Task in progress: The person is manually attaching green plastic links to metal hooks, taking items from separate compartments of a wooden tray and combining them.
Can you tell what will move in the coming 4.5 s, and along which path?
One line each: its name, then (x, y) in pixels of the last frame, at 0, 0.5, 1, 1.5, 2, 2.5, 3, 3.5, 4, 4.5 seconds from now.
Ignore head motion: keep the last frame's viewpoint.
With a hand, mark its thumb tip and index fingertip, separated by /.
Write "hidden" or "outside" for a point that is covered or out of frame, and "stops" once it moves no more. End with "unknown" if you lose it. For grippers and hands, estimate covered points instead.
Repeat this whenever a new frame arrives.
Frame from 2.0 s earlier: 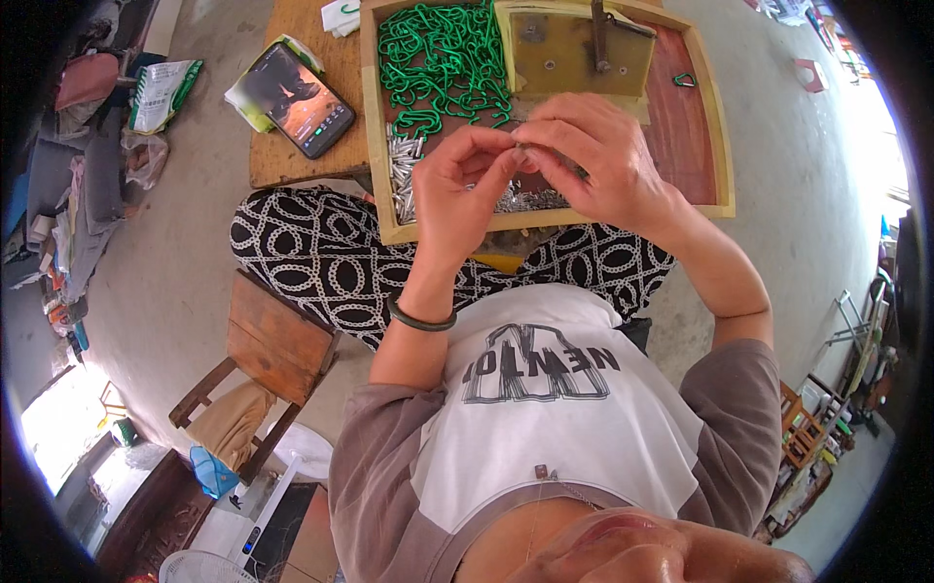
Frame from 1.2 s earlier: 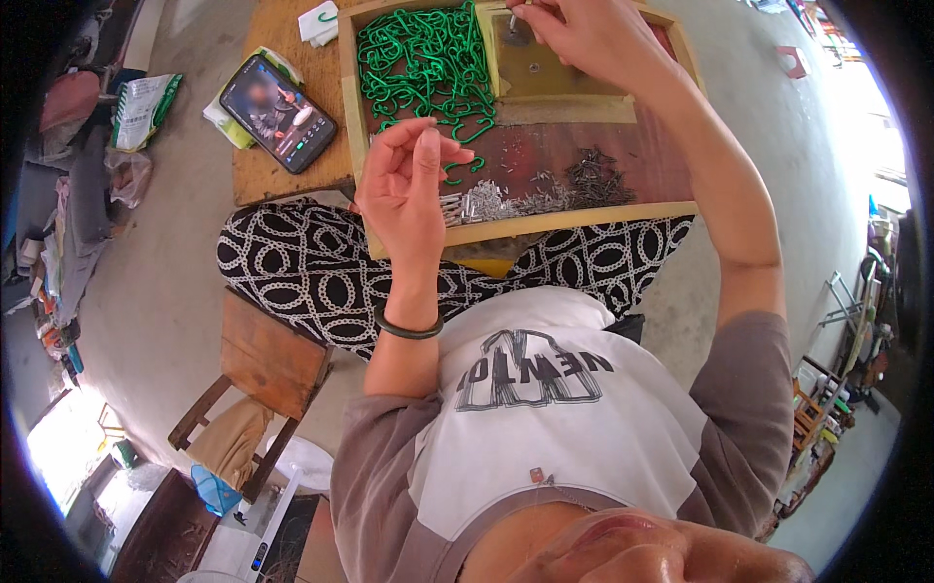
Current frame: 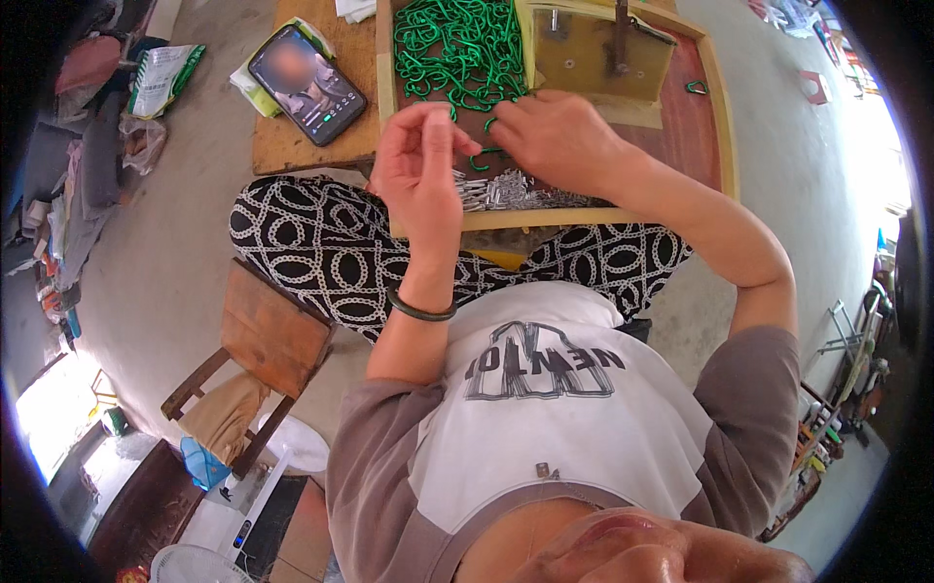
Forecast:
green carabiner hook: (492, 122) (561, 94) (584, 18) (562, 13) (564, 20) (565, 37) hidden hidden hidden hidden
left hand: (438, 113)/(444, 106) (545, 112)/(537, 123) (537, 21)/(511, 23) (539, 31)/(513, 31) (541, 38)/(514, 60) (535, 56)/(502, 28) (527, 34)/outside (531, 38)/outside (525, 35)/outside (535, 36)/outside
right hand: (514, 147)/(508, 135) (570, 120)/(544, 73) (565, 41)/outside (564, 39)/outside (570, 43)/outside (570, 22)/outside (567, 18)/outside (562, 19)/outside (581, 26)/outside (545, 166)/(544, 154)

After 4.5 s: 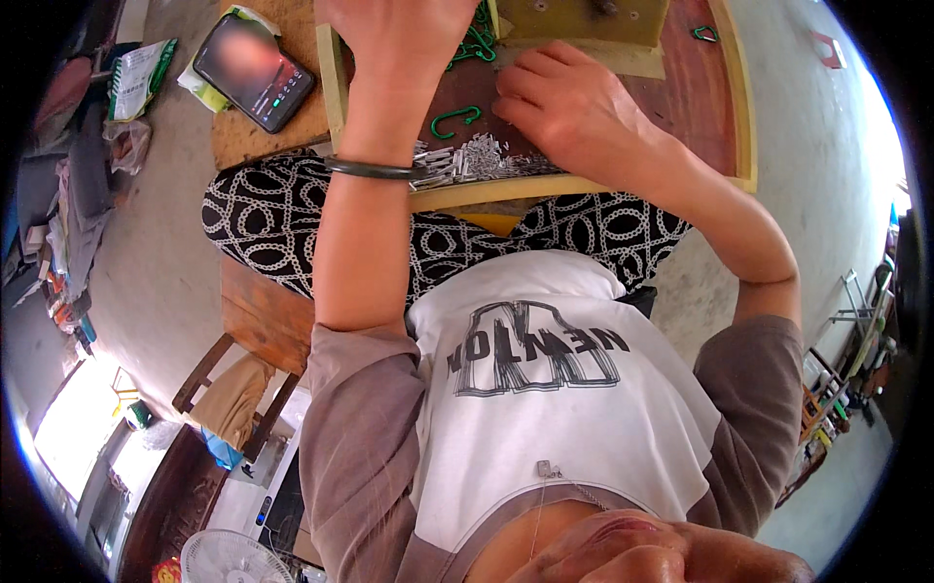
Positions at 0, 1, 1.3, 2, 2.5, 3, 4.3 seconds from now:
right hand: (525, 124)/(523, 110) (534, 123)/(528, 110) (535, 128)/(533, 115) (548, 150)/(524, 128) outside outside outside

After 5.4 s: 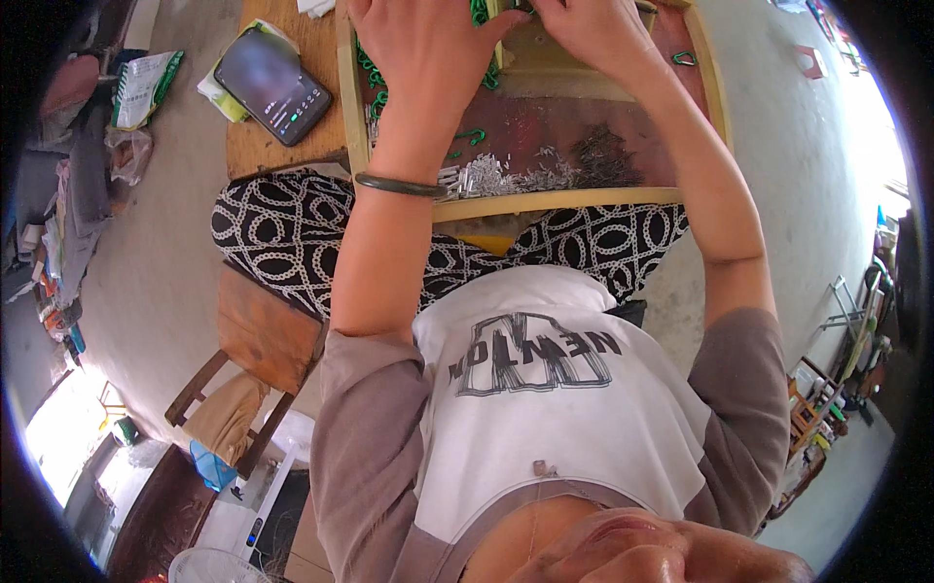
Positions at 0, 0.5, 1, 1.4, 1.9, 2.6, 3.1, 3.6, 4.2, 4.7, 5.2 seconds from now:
green carabiner hook: hidden outside (528, 10) outside hidden hidden hidden hidden hidden hidden hidden
left hand: (499, 11)/outside (492, 17)/outside (494, 19)/outside (239, 151)/(233, 117) (281, 154)/(266, 110) (315, 149)/(300, 103) (285, 142)/(252, 108) (263, 133)/(232, 104) (322, 149)/(309, 100) (281, 158)/(251, 123) (260, 144)/(232, 110)
right hand: outside outside outside (701, 8)/outside (680, 9)/outside stops

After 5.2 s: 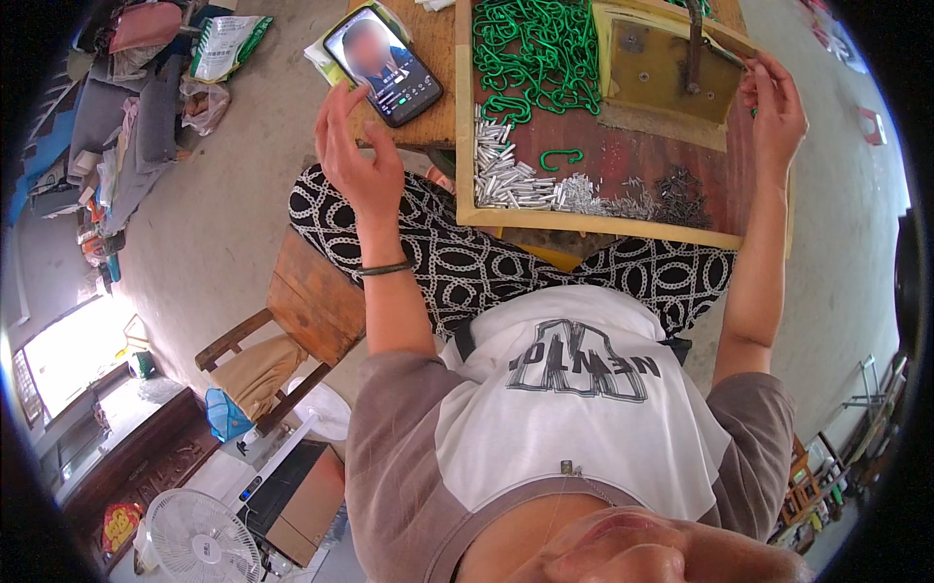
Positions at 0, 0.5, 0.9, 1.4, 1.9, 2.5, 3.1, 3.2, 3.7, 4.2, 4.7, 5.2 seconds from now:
small silver pin: hidden hidden hidden hidden hidden hidden hidden hidden (559, 168) (650, 150) (629, 156) (641, 164)
left hand: (364, 120)/(342, 81) (367, 104)/(339, 71) (373, 122)/(345, 92) (411, 192)/(411, 180) (498, 268)/(481, 269) (485, 258)/(475, 256) (540, 284)/(532, 281) (535, 272)/(525, 273) (540, 173)/(546, 164) (631, 168)/(636, 160) (624, 166)/(624, 150) (636, 173)/(636, 155)
right hand: (756, 63)/(752, 50) (757, 65)/(753, 53) (756, 65)/(752, 53) (756, 66)/(753, 55) (684, 95)/(681, 72) (537, 174)/(533, 168) (546, 155)/(540, 146) (548, 153)/(542, 147) (575, 166)/(575, 155) (658, 167)/(651, 144) (708, 188)/(715, 177) (716, 186)/(718, 171)

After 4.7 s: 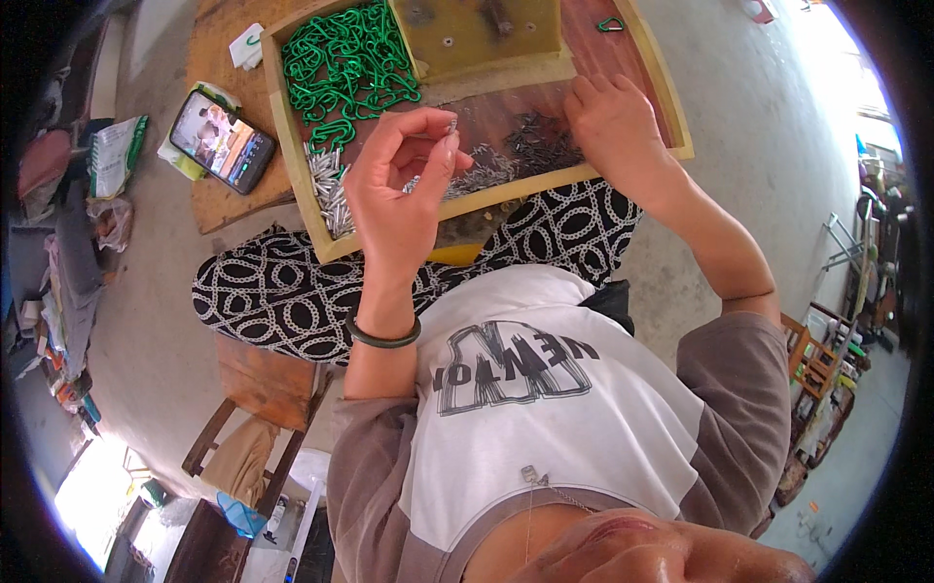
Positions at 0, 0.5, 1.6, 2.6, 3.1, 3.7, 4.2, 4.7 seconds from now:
silver metal gate tube: hidden hidden hidden hidden hidden (391, 191) (397, 191) (412, 170)
small silver pin: (452, 127) (468, 129) (484, 136) hidden hidden hidden (447, 138) hidden
tiny dark spring: hidden hidden hidden hidden hidden (475, 120) (452, 134) (453, 139)
left hand: (451, 139)/(446, 123) (465, 141)/(460, 123) (483, 147)/(473, 134) (425, 142)/(415, 137) (423, 143)/(415, 136) (441, 144)/(431, 133) (448, 145)/(436, 136) (441, 148)/(438, 146)
right hand: (577, 122)/(578, 108) (585, 116)/(581, 101) (492, 129)/(489, 119) (484, 143)/(481, 132) (484, 166)/(481, 153) (479, 118)/(475, 115) (458, 129)/(457, 132) (457, 134)/(460, 132)

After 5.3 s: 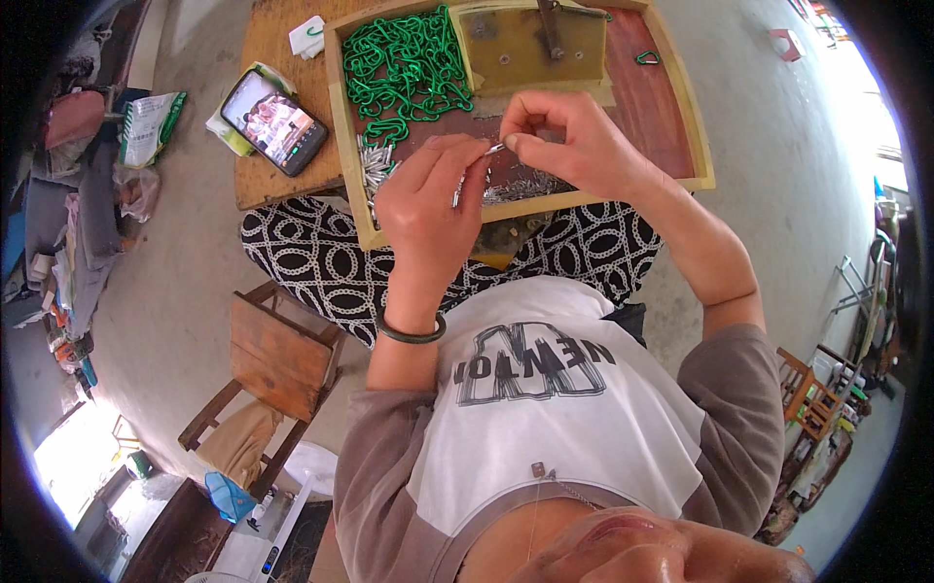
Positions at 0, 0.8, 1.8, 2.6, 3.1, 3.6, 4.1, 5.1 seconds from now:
green carabiner hook: hidden hidden (447, 153) (447, 153) (437, 167) (481, 112) (498, 15) (489, 12)
silver metal gate tube: (493, 149) (483, 151) (473, 19) (475, 25) (476, 20) stops
left hand: (480, 161)/(481, 148) (486, 158)/(478, 154) (413, 124)/(387, 104) (405, 127)/(392, 109) (389, 129)/(387, 117) (472, 119)/(478, 129) (475, 39)/(452, 43) (485, 36)/(459, 60)
right hand: (507, 144)/(511, 147) (507, 145)/(498, 136) outside/(475, 3) (487, 13)/(476, 14) (458, 163)/(445, 149) (515, 133)/(480, 103) (496, 35)/outside (494, 39)/outside

